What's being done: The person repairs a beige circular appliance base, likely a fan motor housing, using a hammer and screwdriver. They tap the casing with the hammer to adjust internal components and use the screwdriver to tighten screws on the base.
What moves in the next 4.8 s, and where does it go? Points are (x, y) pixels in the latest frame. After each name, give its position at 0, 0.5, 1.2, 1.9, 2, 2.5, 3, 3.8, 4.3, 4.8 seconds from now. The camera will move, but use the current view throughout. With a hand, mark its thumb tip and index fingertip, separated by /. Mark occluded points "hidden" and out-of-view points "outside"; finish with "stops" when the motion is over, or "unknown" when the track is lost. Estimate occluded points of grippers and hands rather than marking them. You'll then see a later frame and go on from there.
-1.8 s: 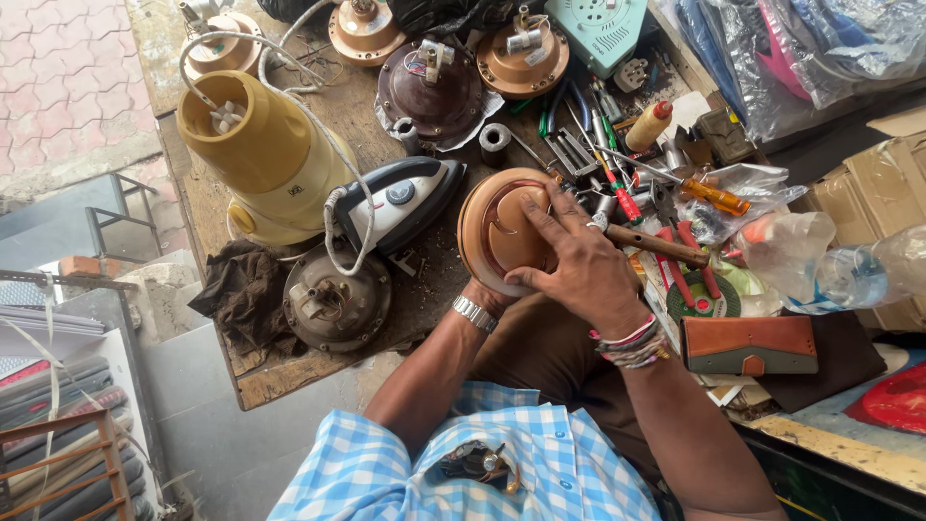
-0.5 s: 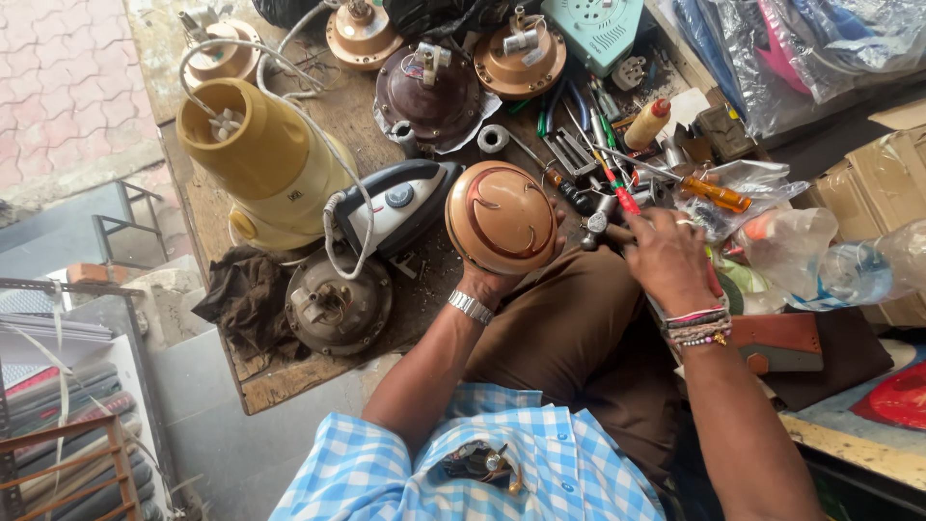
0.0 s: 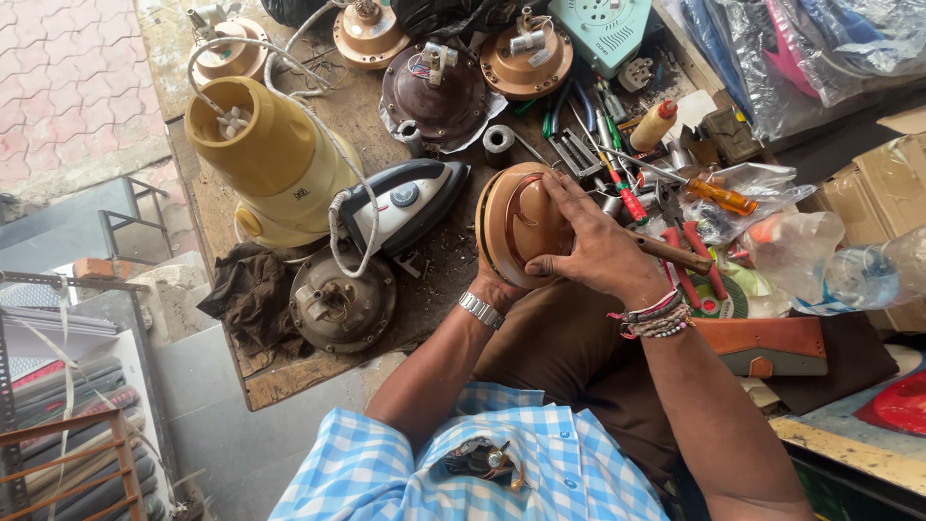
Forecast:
beige circular fan motor housing: (524, 226) (523, 226) (520, 225) (522, 227) (523, 227) (525, 228) (526, 228) (509, 220) stops
wooden-handled ball-peen hammer: (651, 247) (651, 247) (651, 247) (651, 247) (651, 247) (651, 247) (651, 247) (626, 236) (622, 251) (577, 250)
left hand: (493, 198)/(541, 183) (503, 200)/(544, 182) (497, 200)/(541, 186) (501, 202)/(543, 191) (499, 202)/(544, 189) (506, 200)/(545, 186) (507, 202)/(549, 188) (512, 197)/(552, 192) (502, 200)/(542, 196) (512, 201)/(558, 197)
right hand: (528, 276)/(545, 172) (537, 276)/(530, 176) (522, 276)/(551, 186) (522, 282)/(570, 185) (522, 285)/(566, 183) (523, 283)/(553, 184) (527, 286)/(544, 190) (642, 246)/(645, 235) (617, 278)/(632, 229) (578, 283)/(596, 232)

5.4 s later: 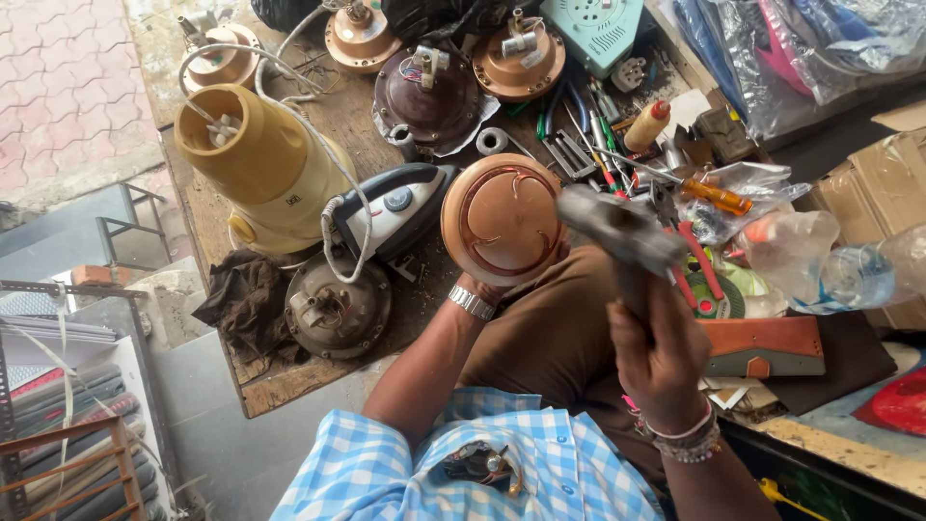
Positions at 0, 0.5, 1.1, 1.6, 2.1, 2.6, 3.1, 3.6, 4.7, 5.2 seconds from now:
beige circular fan motor housing: (502, 220) (502, 226) (507, 216) (520, 221) (538, 238) (532, 237) (532, 236) (532, 237) (488, 221) (486, 218)
wooden-handled ball-peen hammer: (632, 278) (637, 290) (635, 250) (612, 249) (634, 263) (634, 263) (634, 263) (634, 263) (627, 238) (559, 274)
left hand: (506, 204)/(548, 203) (511, 204)/(553, 203) (472, 201)/(492, 186) (486, 200)/(497, 174) (505, 218)/(514, 188) (501, 215)/(514, 190) (501, 214)/(512, 190) (501, 215)/(513, 193) (479, 191)/(530, 180) (516, 196)/(544, 179)
right hand: (618, 308)/(656, 260) (598, 303)/(617, 267) (646, 274)/(642, 246) (602, 263)/(608, 232) (580, 237)/(551, 213) (568, 250)/(555, 209) (566, 253)/(559, 209) (566, 256)/(558, 209) (620, 275)/(641, 231) (569, 320)/(584, 268)

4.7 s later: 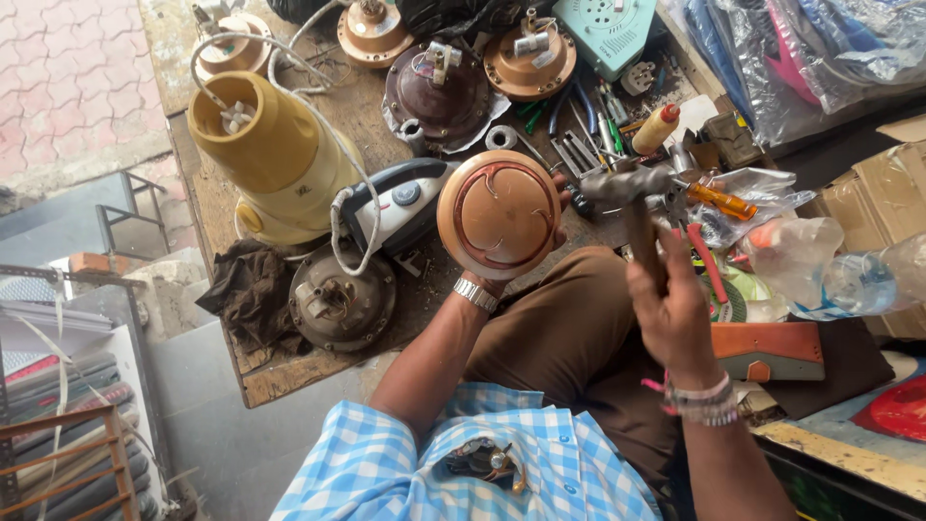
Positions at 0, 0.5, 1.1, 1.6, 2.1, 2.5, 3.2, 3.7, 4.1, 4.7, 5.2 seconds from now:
beige circular fan motor housing: (499, 214) (497, 212) (508, 216) (512, 216) (514, 217) (516, 224) (512, 224) (518, 221) (516, 228) (519, 233) (510, 233)
wooden-handled ball-peen hammer: (641, 236) (574, 267) (560, 267) (567, 266) (580, 266) (582, 257) (625, 324) (557, 270) (562, 273) (630, 240) (622, 242)
left hand: (492, 184)/(544, 175) (529, 191)/(557, 175) (503, 187)/(555, 178) (509, 188)/(558, 174) (519, 194)/(562, 190) (519, 199)/(563, 191) (518, 195)/(562, 181) (519, 197)/(580, 202) (535, 199)/(571, 188) (505, 208)/(539, 200) (476, 209)/(522, 197)
right hand: (632, 273)/(656, 230) (581, 314)/(600, 262) (567, 314)/(586, 265) (571, 304)/(583, 253) (586, 312)/(603, 268) (584, 300)/(607, 247) (584, 327)/(603, 286) (562, 306)/(571, 260) (566, 312)/(578, 265) (620, 280)/(643, 227) (623, 280)/(631, 235)

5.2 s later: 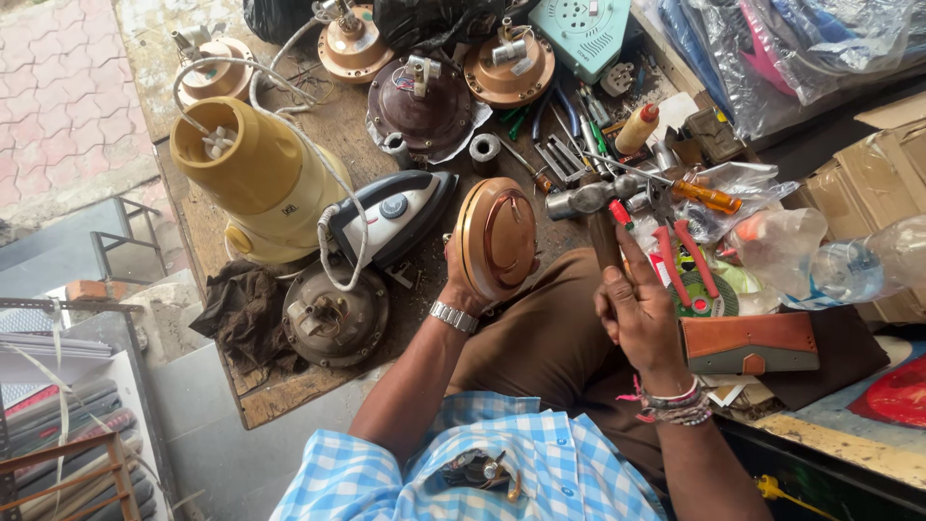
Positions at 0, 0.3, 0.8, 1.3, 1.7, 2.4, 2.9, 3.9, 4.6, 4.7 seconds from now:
beige circular fan motor housing: (496, 239) (499, 244) (507, 239) (483, 223) (494, 226) (503, 232) (502, 236) (519, 239) stops
wooden-handled ball-peen hammer: (603, 242) (575, 244) (587, 239) (624, 243) (637, 241) stops
left hand: (462, 217)/(506, 202) (469, 216)/(515, 204) (488, 211)/(530, 205) (463, 205)/(504, 193) (471, 205)/(507, 188) (471, 208)/(518, 195) (469, 209)/(520, 206) (519, 219)/(515, 195) (529, 218)/(517, 192) (528, 218)/(516, 192)
right hand: (607, 279)/(613, 234) (580, 278)/(588, 233) (588, 275)/(600, 228) (636, 251)/(615, 226) (548, 246)/(536, 222) (520, 262)/(552, 205) (532, 268)/(528, 201) (576, 239)/(575, 225) (566, 247)/(565, 227) (566, 248)/(565, 227)

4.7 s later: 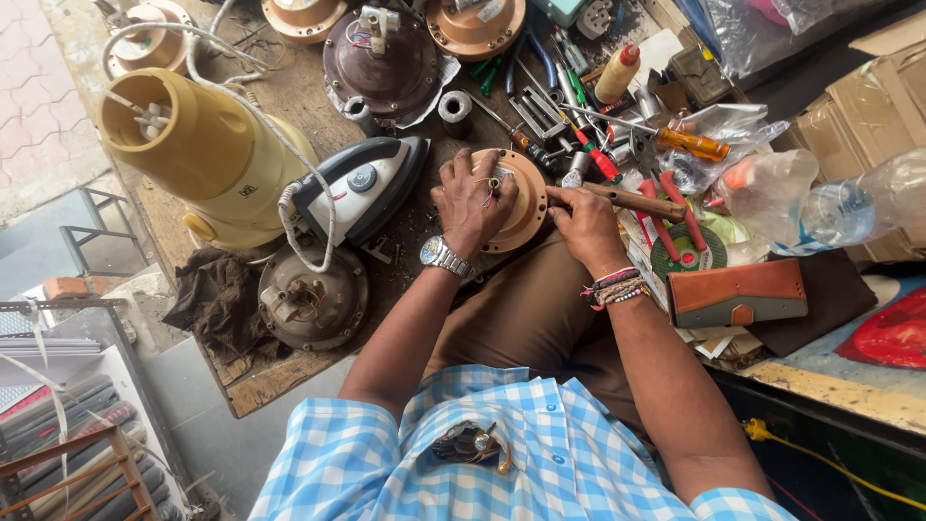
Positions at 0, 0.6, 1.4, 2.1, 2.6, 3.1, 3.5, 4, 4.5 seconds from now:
left hand: (508, 182)/(494, 154) (491, 219)/(450, 127) (421, 201)/(419, 195) (427, 209)/(429, 208) (497, 260)/(499, 235) (522, 229)/(488, 156) (524, 230)/(486, 165) (517, 239)/(495, 164) (518, 238)/(493, 164)
right hand: (551, 210)/(549, 188) (554, 204)/(557, 184) (554, 205)/(556, 187) (556, 208)/(557, 191) (505, 270)/(499, 250) (574, 186)/(576, 174) (570, 190)/(573, 176) (553, 209)/(549, 192) (545, 216)/(542, 195)

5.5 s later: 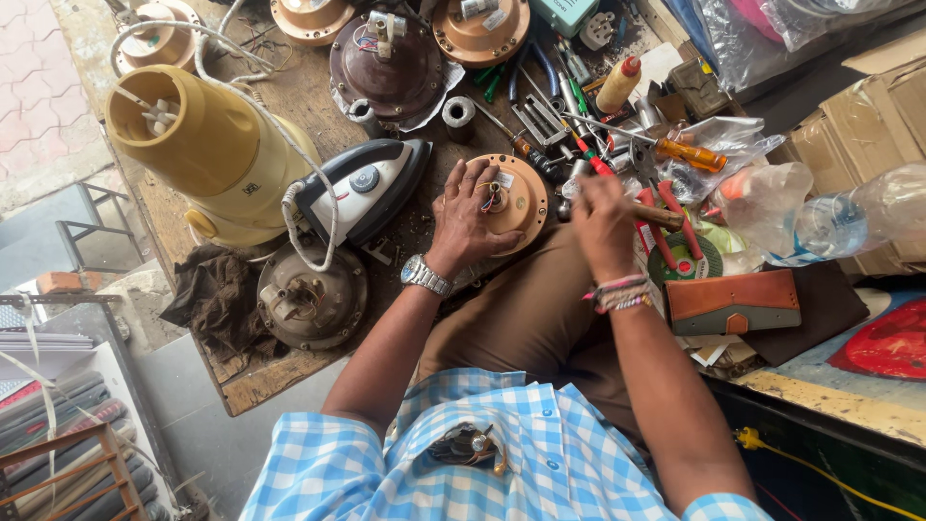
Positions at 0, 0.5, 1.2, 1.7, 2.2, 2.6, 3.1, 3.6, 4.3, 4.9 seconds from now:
orange-handled screwdriver: (666, 146) (665, 143) (652, 145) (596, 177) (567, 200) (577, 174) (568, 180) (575, 175) (587, 167) (696, 149)
left hand: (515, 240)/(494, 168) (517, 239)/(494, 170) (517, 239)/(495, 170) (517, 241)/(495, 171) (518, 239)/(496, 170) (518, 240)/(495, 171) (517, 243)/(495, 172) (516, 241)/(495, 171) (518, 241)/(496, 170) (469, 211)/(439, 179)
right hand: (574, 197)/(577, 179) (684, 146)/(683, 137) (649, 139)/(692, 92) (596, 177)/(632, 116) (549, 212)/(564, 161) (565, 184)/(572, 124) (562, 189)/(557, 129) (560, 182)/(573, 119) (576, 176)/(598, 108) (703, 179)/(718, 167)

